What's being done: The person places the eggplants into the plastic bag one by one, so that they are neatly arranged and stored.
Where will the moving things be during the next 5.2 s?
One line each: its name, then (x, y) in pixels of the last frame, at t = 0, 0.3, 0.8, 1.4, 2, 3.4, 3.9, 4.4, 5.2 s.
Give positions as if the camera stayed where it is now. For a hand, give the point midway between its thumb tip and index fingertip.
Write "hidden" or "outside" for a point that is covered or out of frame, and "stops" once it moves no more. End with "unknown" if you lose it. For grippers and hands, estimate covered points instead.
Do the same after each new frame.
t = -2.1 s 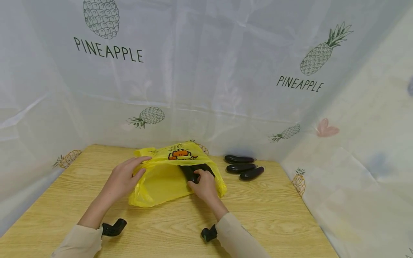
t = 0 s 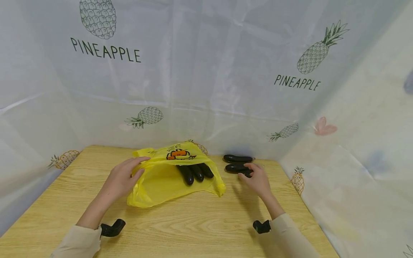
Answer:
dark purple eggplant: (250, 173) (250, 173) (249, 173) (250, 173) (252, 174) (259, 179) (257, 177) (246, 174) (224, 180)
right hand: (243, 172) (246, 174) (245, 176) (246, 177) (248, 178) (266, 189) (265, 187) (254, 183) (231, 190)

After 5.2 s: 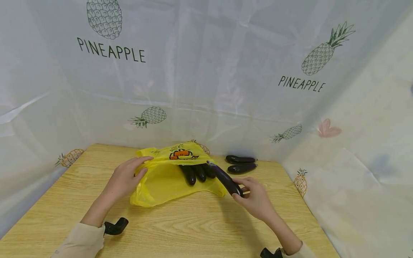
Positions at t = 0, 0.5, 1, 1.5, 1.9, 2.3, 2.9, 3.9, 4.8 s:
dark purple eggplant: (226, 181) (216, 182) (204, 181) (196, 180) (192, 178) (189, 178) (184, 178) (182, 177) (182, 175)
right hand: (234, 190) (223, 192) (211, 190) (201, 187) (197, 186) (193, 185) (189, 186) (186, 186) (184, 182)

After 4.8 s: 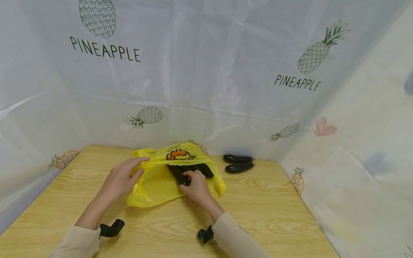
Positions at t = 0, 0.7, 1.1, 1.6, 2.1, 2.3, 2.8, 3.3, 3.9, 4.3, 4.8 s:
dark purple eggplant: (239, 168) (239, 168) (239, 168) (239, 168) (238, 168) (238, 168) (238, 167) (238, 169) (242, 172) (245, 175) (248, 182)
right hand: (181, 182) (180, 181) (181, 182) (200, 175) (225, 168) (227, 169) (229, 169) (231, 171) (236, 180) (245, 188) (255, 192)

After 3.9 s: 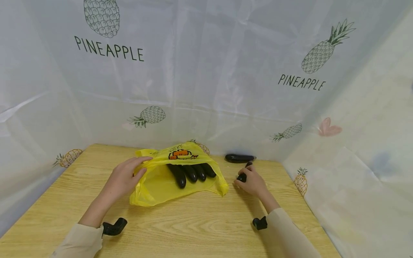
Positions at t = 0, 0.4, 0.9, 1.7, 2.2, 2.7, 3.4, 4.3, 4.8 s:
dark purple eggplant: (245, 173) (247, 175) (251, 182) (251, 186) (245, 184) (231, 187) (209, 187) (194, 181) (182, 180)
right hand: (239, 180) (247, 188) (257, 192) (259, 194) (255, 194) (240, 197) (217, 197) (199, 190) (187, 190)

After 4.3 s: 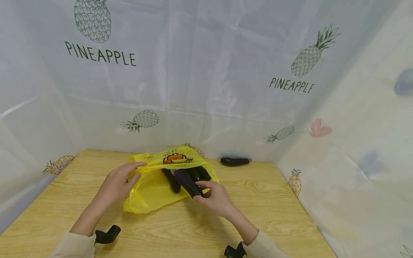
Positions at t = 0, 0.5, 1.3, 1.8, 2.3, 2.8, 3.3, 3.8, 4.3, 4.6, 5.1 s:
dark purple eggplant: (189, 184) (177, 183) (168, 185) (167, 184) (166, 181) stops
right hand: (194, 193) (182, 193) (171, 194) (170, 196) (168, 190) (165, 188) (165, 187) (173, 186) (202, 173) (217, 166) (226, 164)

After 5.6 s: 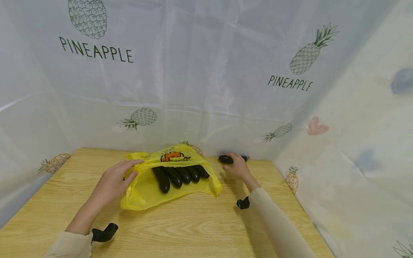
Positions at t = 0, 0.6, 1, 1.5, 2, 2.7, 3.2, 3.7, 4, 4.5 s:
dark purple eggplant: (233, 159) (233, 159) (234, 160) (234, 162) (235, 165) (236, 171) (235, 172) (233, 175) stops
right hand: (226, 161) (226, 161) (226, 162) (226, 166) (228, 173) (235, 183) (237, 181) (240, 182) stops

